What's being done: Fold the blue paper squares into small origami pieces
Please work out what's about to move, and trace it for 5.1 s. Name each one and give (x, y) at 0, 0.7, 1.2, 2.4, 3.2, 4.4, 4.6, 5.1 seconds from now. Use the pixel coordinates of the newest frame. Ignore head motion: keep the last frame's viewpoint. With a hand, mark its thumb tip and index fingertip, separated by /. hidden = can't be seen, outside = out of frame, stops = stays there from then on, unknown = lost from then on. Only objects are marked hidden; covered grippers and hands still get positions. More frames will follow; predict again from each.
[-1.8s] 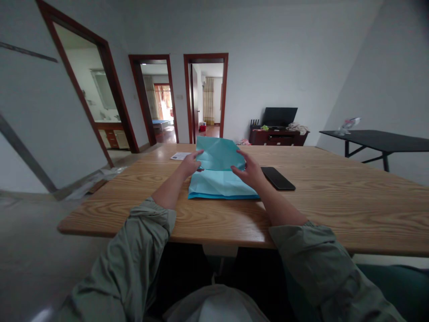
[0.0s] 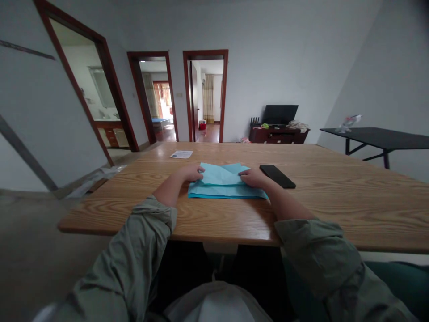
light blue creased paper sheet: (223, 174) (226, 177) (222, 175) (222, 175) (216, 173) (222, 158) (222, 172) (223, 180)
left hand: (202, 180)/(205, 173) (223, 184)/(225, 174) (226, 186)/(224, 172) (207, 177)/(204, 169) (199, 180)/(201, 178) (203, 155)/(201, 154) (202, 169)/(199, 162) unknown
right hand: (242, 179)/(238, 177) (231, 183)/(228, 179) (214, 177)/(215, 175) (214, 183)/(215, 173) (215, 186)/(214, 173) (247, 156)/(247, 162) (247, 172)/(250, 176) (246, 179)/(254, 177)

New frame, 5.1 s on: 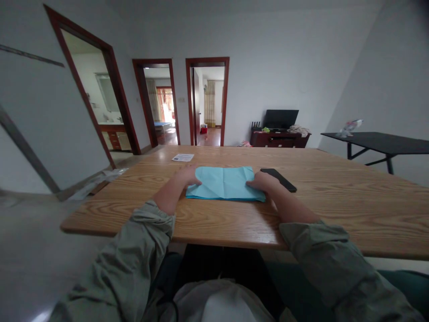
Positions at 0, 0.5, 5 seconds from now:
right hand: (246, 183)/(254, 180) (230, 183)/(230, 174) (237, 179)/(240, 174)

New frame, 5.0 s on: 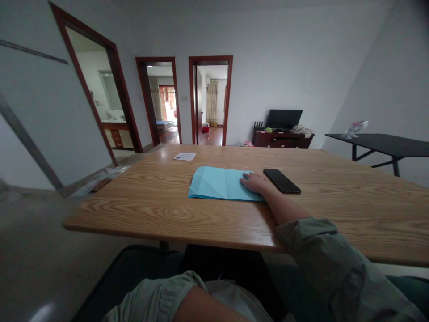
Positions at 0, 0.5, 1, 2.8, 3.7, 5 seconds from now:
light blue creased paper sheet: (226, 183) (226, 183) (226, 183) (225, 182) (211, 175) (198, 173)
right hand: (240, 179)/(244, 174) (240, 179)/(244, 174) (247, 174)/(249, 170) (253, 170)/(253, 171) (250, 172)/(250, 169) (248, 174)/(247, 172)

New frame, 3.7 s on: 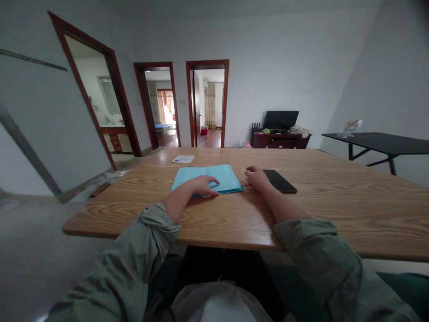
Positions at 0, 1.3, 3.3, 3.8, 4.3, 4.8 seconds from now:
light blue creased paper sheet: (208, 177) (196, 176) (161, 175) stops
bright blue paper sheet: hidden hidden (224, 173) (226, 176) (229, 180) (221, 183)

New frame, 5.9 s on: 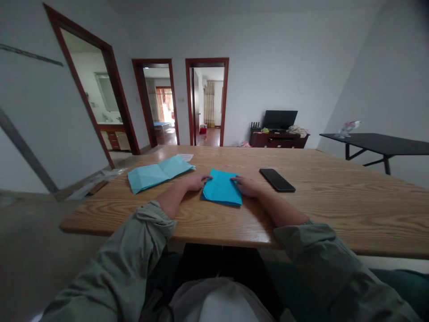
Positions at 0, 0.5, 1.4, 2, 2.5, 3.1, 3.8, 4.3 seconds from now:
bright blue paper sheet: (223, 187) (226, 189) (226, 188) (230, 176) (230, 178) (226, 162) stops
right hand: (236, 184)/(231, 179) (242, 187)/(233, 179) (235, 180)/(230, 178) (240, 174)/(234, 168) (239, 176)/(233, 170) (236, 175)/(233, 172) (232, 178)/(230, 175) (233, 178)/(231, 175)

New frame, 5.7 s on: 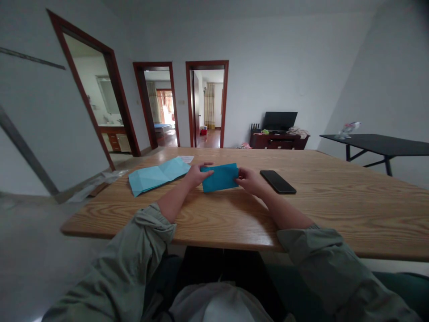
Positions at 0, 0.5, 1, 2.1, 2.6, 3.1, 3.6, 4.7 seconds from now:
bright blue paper sheet: (220, 177) (222, 183) (222, 184) (226, 188) (226, 189) (228, 190) (222, 187) (222, 186)
left hand: (214, 172)/(211, 163) (214, 171)/(214, 167) (213, 167)/(214, 166) (217, 176)/(212, 180) (213, 179)/(213, 178) (229, 192)/(228, 182) (224, 185)/(219, 178) (213, 194)/(211, 179)
right hand: (233, 181)/(234, 176) (235, 169)/(236, 175) (236, 169)/(236, 177) (232, 175)/(233, 183) (234, 177)/(237, 184) (228, 181)/(228, 174) (224, 185)/(227, 178) (235, 186)/(235, 180)

